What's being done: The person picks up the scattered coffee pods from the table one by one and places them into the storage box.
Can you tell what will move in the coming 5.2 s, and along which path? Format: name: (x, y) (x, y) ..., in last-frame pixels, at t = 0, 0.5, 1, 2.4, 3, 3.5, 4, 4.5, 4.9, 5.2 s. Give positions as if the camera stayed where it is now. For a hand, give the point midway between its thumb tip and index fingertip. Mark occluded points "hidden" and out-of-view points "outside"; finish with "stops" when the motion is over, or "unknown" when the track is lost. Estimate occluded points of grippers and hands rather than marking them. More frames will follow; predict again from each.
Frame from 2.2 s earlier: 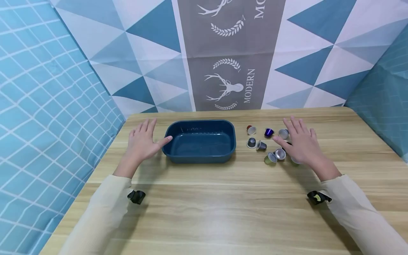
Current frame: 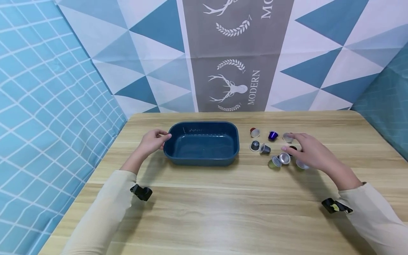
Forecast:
dark blue storage box: (201, 143) (201, 143) (202, 143) (207, 148) stops
left hand: (165, 135) (162, 136) (162, 138) (167, 142) (168, 144) stops
right hand: (282, 142) (285, 147) (289, 153) (292, 165) (294, 167) stops

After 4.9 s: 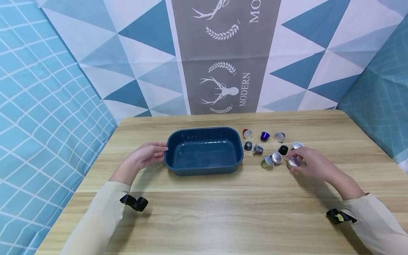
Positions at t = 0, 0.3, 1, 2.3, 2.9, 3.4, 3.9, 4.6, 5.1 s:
dark olive coffee pod: (293, 163) (293, 162) (287, 156) (270, 148) (267, 147) (261, 146) (257, 146) (248, 143) (238, 140)
right hand: (288, 166) (288, 165) (280, 159) (263, 151) (260, 150) (255, 150) (249, 150) (241, 147) (231, 143)

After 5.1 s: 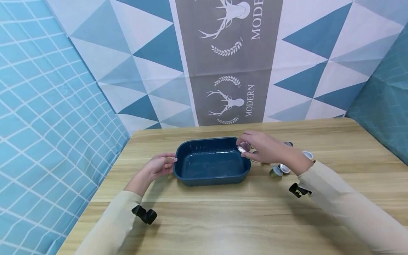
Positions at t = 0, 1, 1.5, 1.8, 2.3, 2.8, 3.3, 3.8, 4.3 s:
dark olive coffee pod: (244, 147) (226, 144) (218, 144) (213, 145) (206, 144) (201, 145) (193, 149) (189, 152) (188, 155)
right hand: (237, 151) (219, 147) (212, 148) (206, 148) (198, 147) (196, 148) (188, 153) (184, 156) (184, 159)

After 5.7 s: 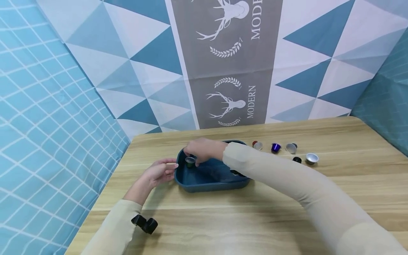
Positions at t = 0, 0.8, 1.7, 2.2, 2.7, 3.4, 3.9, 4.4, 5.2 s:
right hand: (188, 163) (195, 161) (208, 160) (217, 162) (226, 165) (247, 163) (262, 172) (270, 178) (274, 179)

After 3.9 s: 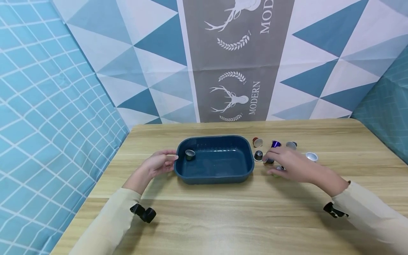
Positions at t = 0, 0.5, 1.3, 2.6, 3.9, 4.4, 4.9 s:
light green coffee pod: (279, 171) (279, 171) (279, 172) (270, 163) (256, 154) (248, 150) (240, 147)
right hand: (263, 169) (271, 175) (274, 176) (263, 167) (248, 158) (239, 154) (230, 151)

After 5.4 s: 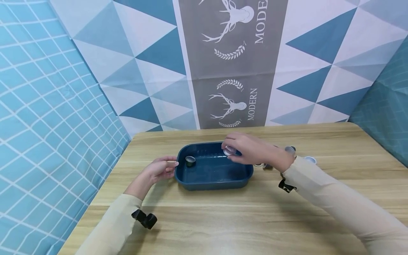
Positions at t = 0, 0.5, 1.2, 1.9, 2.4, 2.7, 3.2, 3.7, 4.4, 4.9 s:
light green coffee pod: (229, 151) (222, 149) (213, 147) (207, 147) (202, 150) (199, 154) hidden hidden (202, 158) (202, 158)
right hand: (222, 154) (215, 152) (207, 152) (201, 151) (198, 155) (195, 158) (193, 162) (193, 159) (203, 156) (215, 154)

